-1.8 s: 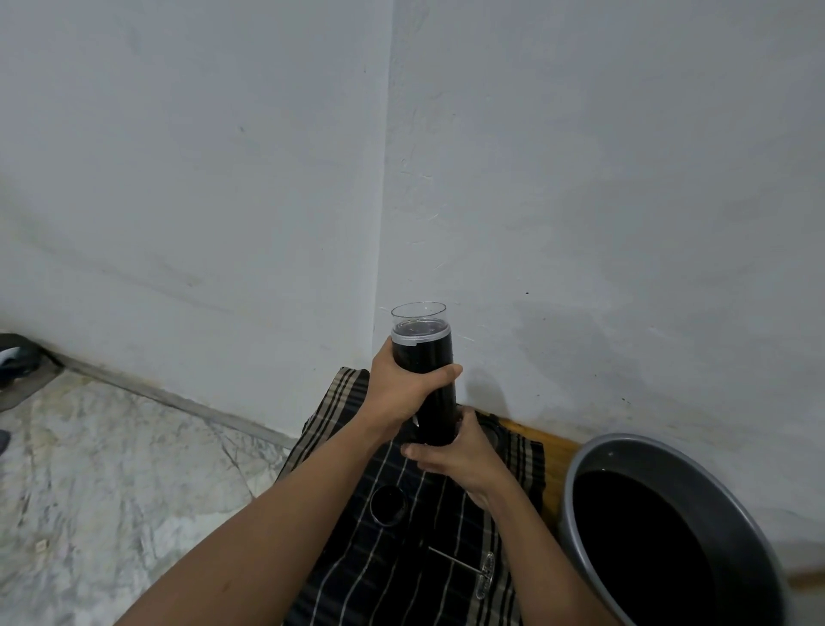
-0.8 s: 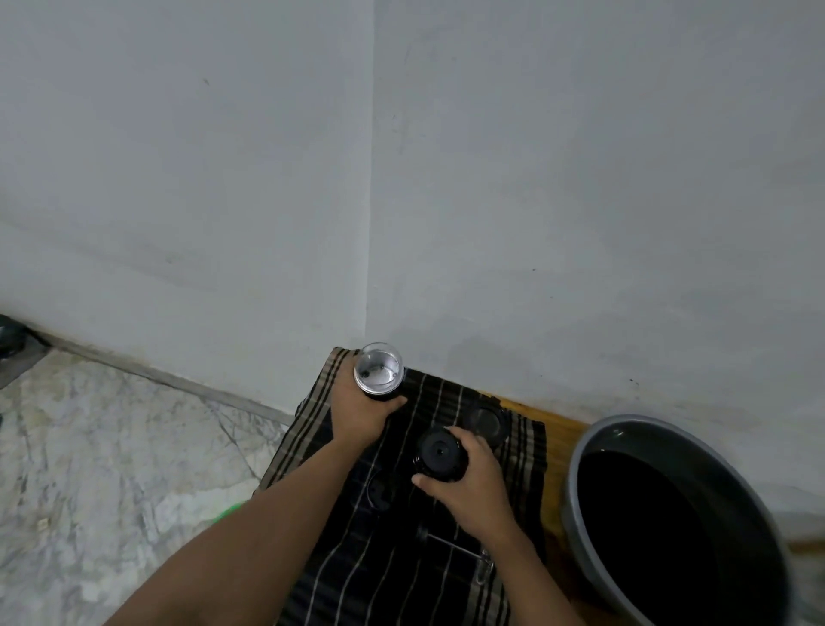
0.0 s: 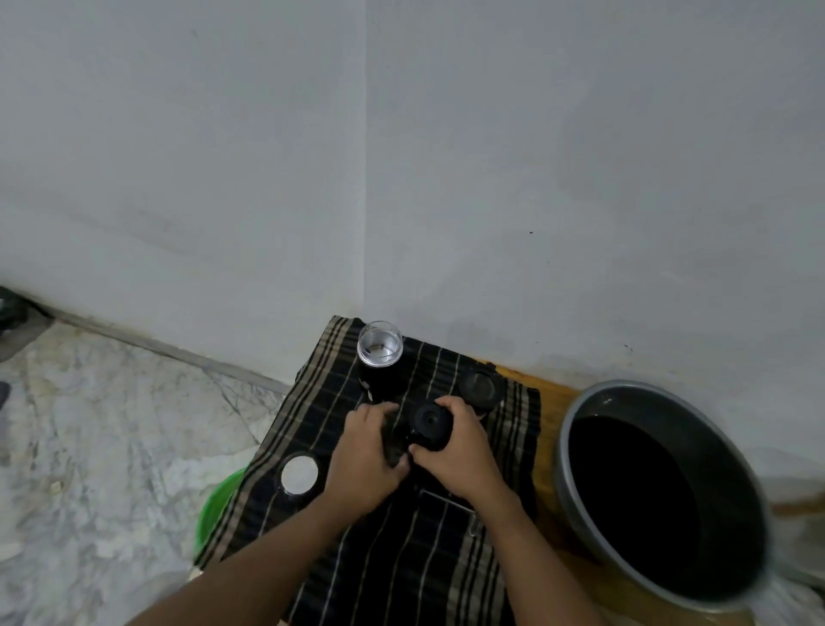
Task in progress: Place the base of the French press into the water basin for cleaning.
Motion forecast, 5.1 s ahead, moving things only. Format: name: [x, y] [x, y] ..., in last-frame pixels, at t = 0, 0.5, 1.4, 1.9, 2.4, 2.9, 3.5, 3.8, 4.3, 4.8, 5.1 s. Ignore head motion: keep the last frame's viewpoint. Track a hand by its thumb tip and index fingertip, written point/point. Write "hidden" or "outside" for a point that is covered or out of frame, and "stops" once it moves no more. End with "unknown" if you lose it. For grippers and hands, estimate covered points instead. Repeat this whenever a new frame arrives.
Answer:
small black disc with center hole: [429, 421] [381, 470] [380, 496] [477, 446] [644, 468] [628, 489] [621, 491] [620, 497] [619, 488] [617, 480] [620, 491]
black base cup: [429, 434] [378, 483] [366, 511] [374, 508] [381, 505] [388, 502] stops
left hand: [407, 455]/[397, 407] [377, 507]/[363, 453] [371, 526]/[363, 476] [448, 452]/[460, 458] [650, 465]/[636, 461] [612, 500]/[614, 474] [619, 479]/[616, 485] [609, 483]/[613, 490] [616, 470]/[616, 478] [620, 461]/[617, 473] [623, 477]/[620, 482]
right hand: [412, 449]/[430, 407] [372, 483]/[383, 443] [371, 515]/[373, 471] [464, 454]/[485, 400] [653, 486]/[668, 446] [647, 500]/[633, 484] [632, 488]/[629, 486] [632, 488]/[628, 485] [632, 478]/[622, 483] stops

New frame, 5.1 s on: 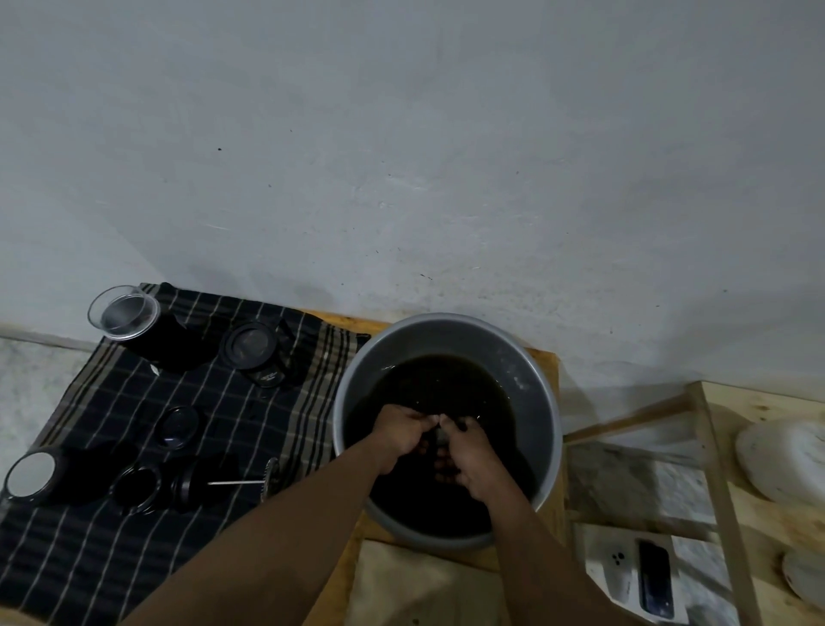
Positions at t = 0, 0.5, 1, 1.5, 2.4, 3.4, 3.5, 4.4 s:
small black disc with center hole: [434, 432] [436, 430] [436, 426] [435, 422] [439, 410] [431, 411] stops
left hand: [436, 418]/[437, 422] [437, 407]/[437, 420] [425, 410]/[421, 424] [418, 406]/[420, 422] [442, 406]/[426, 384] [437, 396]/[434, 390] [423, 385]/[430, 399] [430, 389]/[429, 405]
right hand: [442, 414]/[439, 425] [444, 405]/[439, 419] [426, 436]/[429, 416] [427, 421]/[433, 410] [452, 409]/[447, 404] [450, 411]/[438, 422] [443, 414]/[432, 413] [450, 413]/[443, 432]

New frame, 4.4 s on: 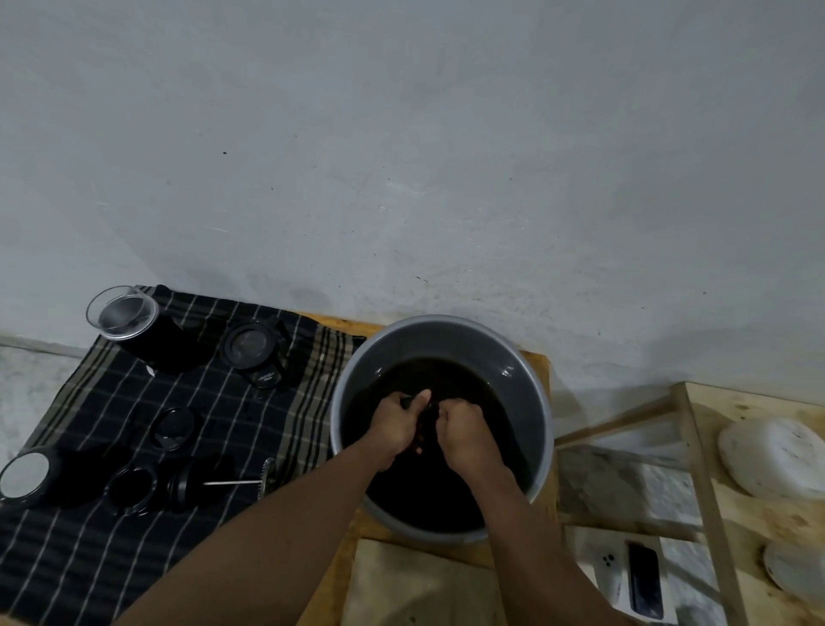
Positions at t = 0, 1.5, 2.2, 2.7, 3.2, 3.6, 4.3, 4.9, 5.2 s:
left hand: [426, 389]/[424, 404] [440, 413]/[433, 408] [439, 418]/[437, 414] [437, 414]/[430, 411] [438, 416]/[438, 417] [440, 411]/[436, 405] [433, 410]/[435, 414] [437, 386]/[432, 398] [428, 387]/[430, 405]
right hand: [445, 412]/[438, 430] [452, 408]/[437, 414] [447, 389]/[441, 393] [486, 415]/[472, 417] [451, 403]/[438, 407] [462, 384]/[432, 409] [442, 398]/[436, 396] [452, 404]/[437, 403] [421, 408]/[410, 414]

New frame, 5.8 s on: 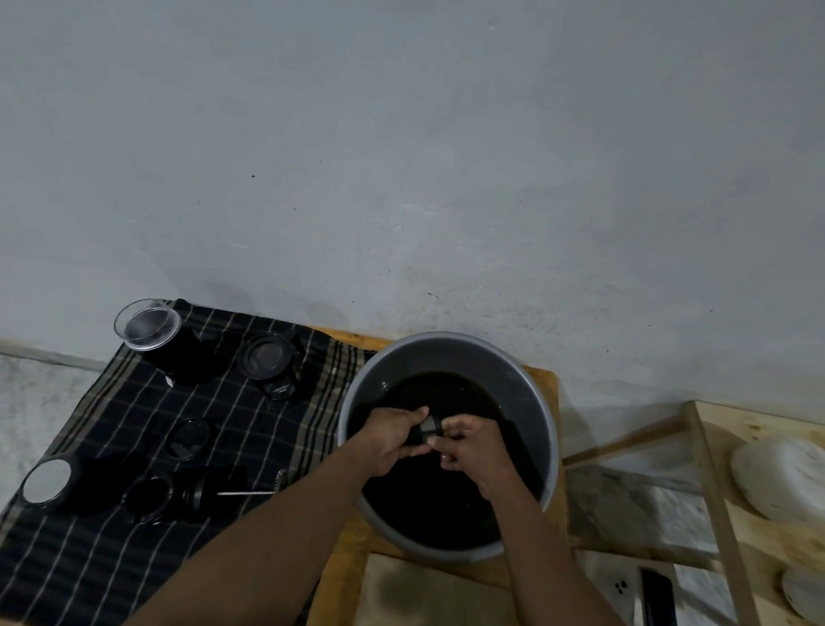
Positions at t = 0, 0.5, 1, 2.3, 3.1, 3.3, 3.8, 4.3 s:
small black disc with center hole: [429, 428] [432, 433] [431, 436] [437, 426] [438, 428] [443, 420] [440, 424] [440, 408]
left hand: [429, 408]/[433, 420] [433, 429]/[429, 423] [429, 423]/[434, 426] [432, 412]/[439, 415] [434, 411]/[439, 414] [440, 408]/[444, 408] [442, 407]/[442, 416] [418, 394]/[438, 389]
right hand: [428, 441]/[435, 432] [484, 434]/[476, 433] [441, 434]/[433, 429] [448, 421]/[445, 418] [443, 413]/[432, 421] [446, 409]/[440, 410] [444, 402]/[448, 414] [471, 391]/[469, 384]

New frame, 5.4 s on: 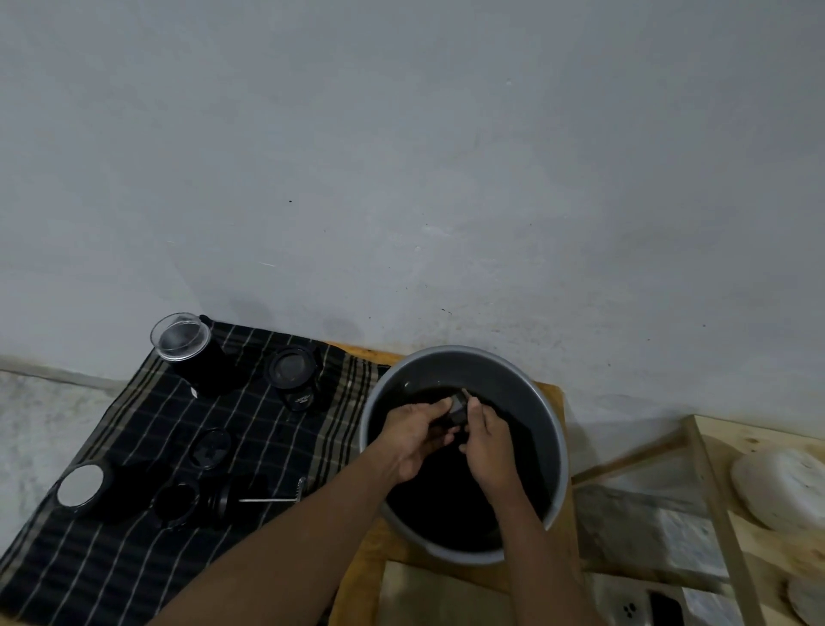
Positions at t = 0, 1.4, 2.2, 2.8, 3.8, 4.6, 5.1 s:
small black disc with center hole: [455, 412] [262, 459] [265, 452] stops
black base cup: [175, 503] hidden [163, 496] [399, 413] [445, 450] [455, 458] [457, 455]
left hand: [453, 401]/[451, 405] [250, 449]/[250, 446] [167, 456]/[161, 463] [410, 447]/[407, 404] [429, 474]/[436, 427] [432, 437]/[431, 447] [456, 421]/[452, 443]
right hand: [472, 397]/[451, 404] [291, 452]/[279, 449] [138, 522]/[185, 487] [411, 410]/[405, 411] [493, 418]/[481, 431] [475, 435]/[467, 447] [463, 423]/[458, 430]

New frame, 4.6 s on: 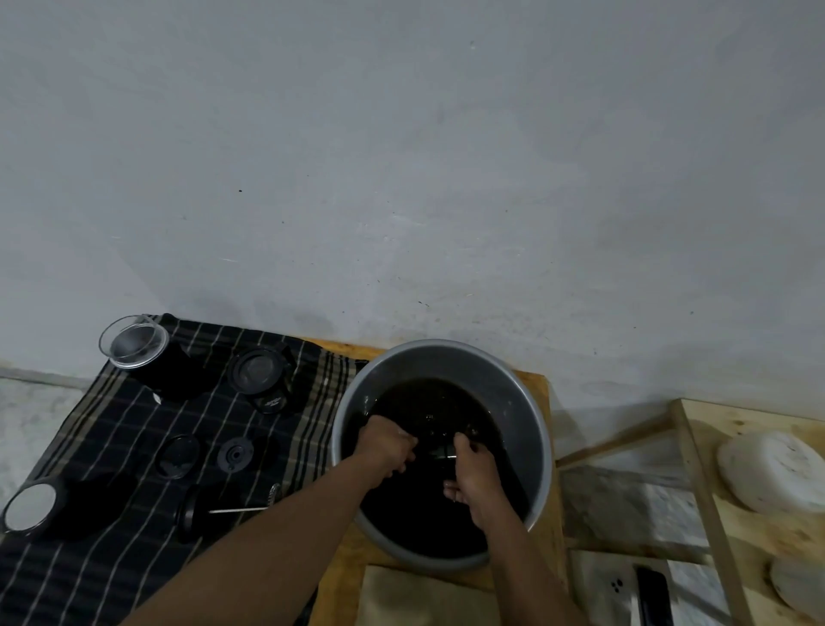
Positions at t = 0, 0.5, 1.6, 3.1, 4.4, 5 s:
black base cup: [436, 457] [437, 455] [437, 438] [431, 426] [142, 480] [151, 512]
left hand: [411, 435]/[411, 446] [436, 419]/[434, 440] [441, 418]/[428, 415] [443, 429]/[426, 396] [130, 464]/[132, 452] [128, 515]/[143, 493]
right hand: [456, 432]/[448, 444] [442, 422]/[438, 427] [446, 417]/[431, 424] [430, 446]/[442, 403] [121, 518]/[155, 451] [161, 521]/[164, 484]

